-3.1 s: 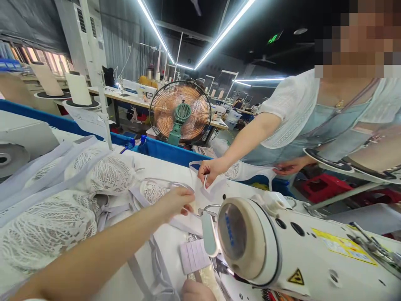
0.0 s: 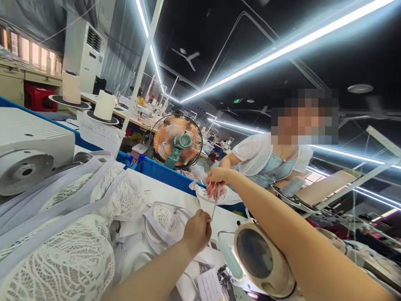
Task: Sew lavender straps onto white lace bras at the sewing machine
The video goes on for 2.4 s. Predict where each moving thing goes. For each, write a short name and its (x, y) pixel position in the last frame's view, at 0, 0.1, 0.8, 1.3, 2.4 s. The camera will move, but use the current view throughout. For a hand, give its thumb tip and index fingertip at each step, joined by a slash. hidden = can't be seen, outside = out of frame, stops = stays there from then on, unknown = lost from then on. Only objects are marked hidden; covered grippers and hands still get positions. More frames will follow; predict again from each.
white lace bra with lavender trim: (200, 213) (204, 211) (207, 211) (189, 226) (187, 224)
left hand: (205, 224)/(210, 222) (205, 225)/(211, 223) (208, 208)/(206, 208) (197, 188)/(193, 188) (186, 178)/(182, 180)
right hand: (201, 180)/(201, 181) (205, 180)/(205, 181) (203, 162)/(202, 166) (194, 189)/(181, 184) (188, 183)/(183, 180)

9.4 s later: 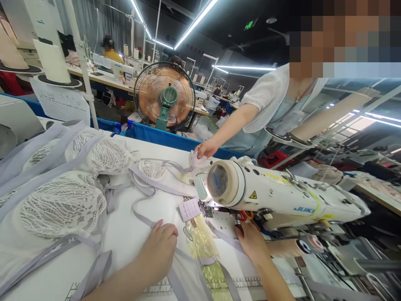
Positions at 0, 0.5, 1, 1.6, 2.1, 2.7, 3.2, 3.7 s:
white lace bra with lavender trim: (185, 272) outside outside outside (199, 300) outside outside outside
small metal thread snips: hidden (237, 245) (195, 258) (190, 259) hidden hidden hidden hidden
left hand: (165, 249)/(175, 252) (174, 251)/(175, 254) (180, 262)/(183, 254) (179, 294)/(181, 269) (182, 282)/(188, 258) (190, 288)/(187, 259) (183, 279)/(181, 256) (178, 281)/(179, 258)
right hand: (239, 226)/(237, 225) (233, 241)/(235, 251) (200, 265)/(198, 270) (200, 270)/(204, 281) (199, 259)/(197, 257) (209, 264)/(217, 273) (218, 272)/(219, 275) (212, 266)/(207, 262)

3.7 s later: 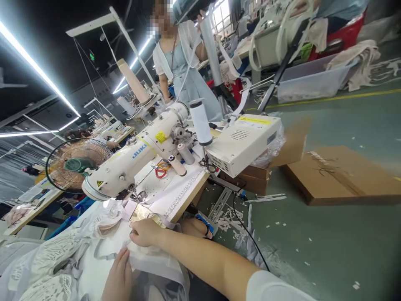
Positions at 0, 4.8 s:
left hand: (129, 263)/(131, 250) outside/(156, 294)
right hand: (132, 236)/(135, 235) (138, 240)/(139, 244)

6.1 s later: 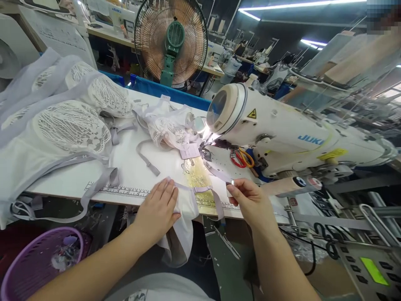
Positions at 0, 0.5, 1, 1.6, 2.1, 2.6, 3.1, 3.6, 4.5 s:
white lace bra with lavender trim: (180, 222) (177, 218) (176, 213) (182, 213) (183, 221) (183, 220) (184, 217) (185, 217) (188, 213)
small metal thread snips: (229, 189) (182, 183) (178, 179) (208, 181) (182, 180) (180, 182) (186, 186) (182, 181) hidden
left hand: (180, 213)/(177, 190) (174, 216)/(174, 194) (176, 214)/(173, 191) (166, 183)/(175, 174) (188, 211)/(185, 189) (189, 210)/(185, 189) stops
right hand: (227, 186)/(230, 190) (184, 184)/(182, 186) (182, 181)/(179, 183) (208, 181)/(208, 185) (188, 183)/(183, 183) (187, 186)/(184, 188) (196, 191)/(191, 192) (187, 186)/(184, 186) (205, 195)/(198, 193)

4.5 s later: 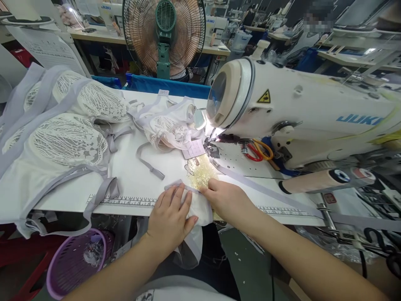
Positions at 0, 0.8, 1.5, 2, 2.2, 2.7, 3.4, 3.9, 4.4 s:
white lace bra with lavender trim: (194, 221) (195, 219) (195, 219) (195, 218) (196, 218) (196, 221) (194, 222) (193, 224) (182, 230)
left hand: (195, 215)/(192, 193) (204, 230)/(206, 199) (202, 233)/(206, 201) (200, 230)/(206, 201) (200, 228)/(206, 201) (200, 228)/(207, 201) (201, 230)/(207, 201) (203, 232)/(200, 207) (169, 187)/(173, 187)
right hand: (213, 198)/(205, 196) (208, 194)/(203, 194) (210, 193)/(204, 193) (216, 198)/(210, 200) (220, 192)/(213, 193) (209, 195)/(204, 196) (208, 197)/(201, 196) (220, 198)/(218, 201) (212, 196)/(212, 201)

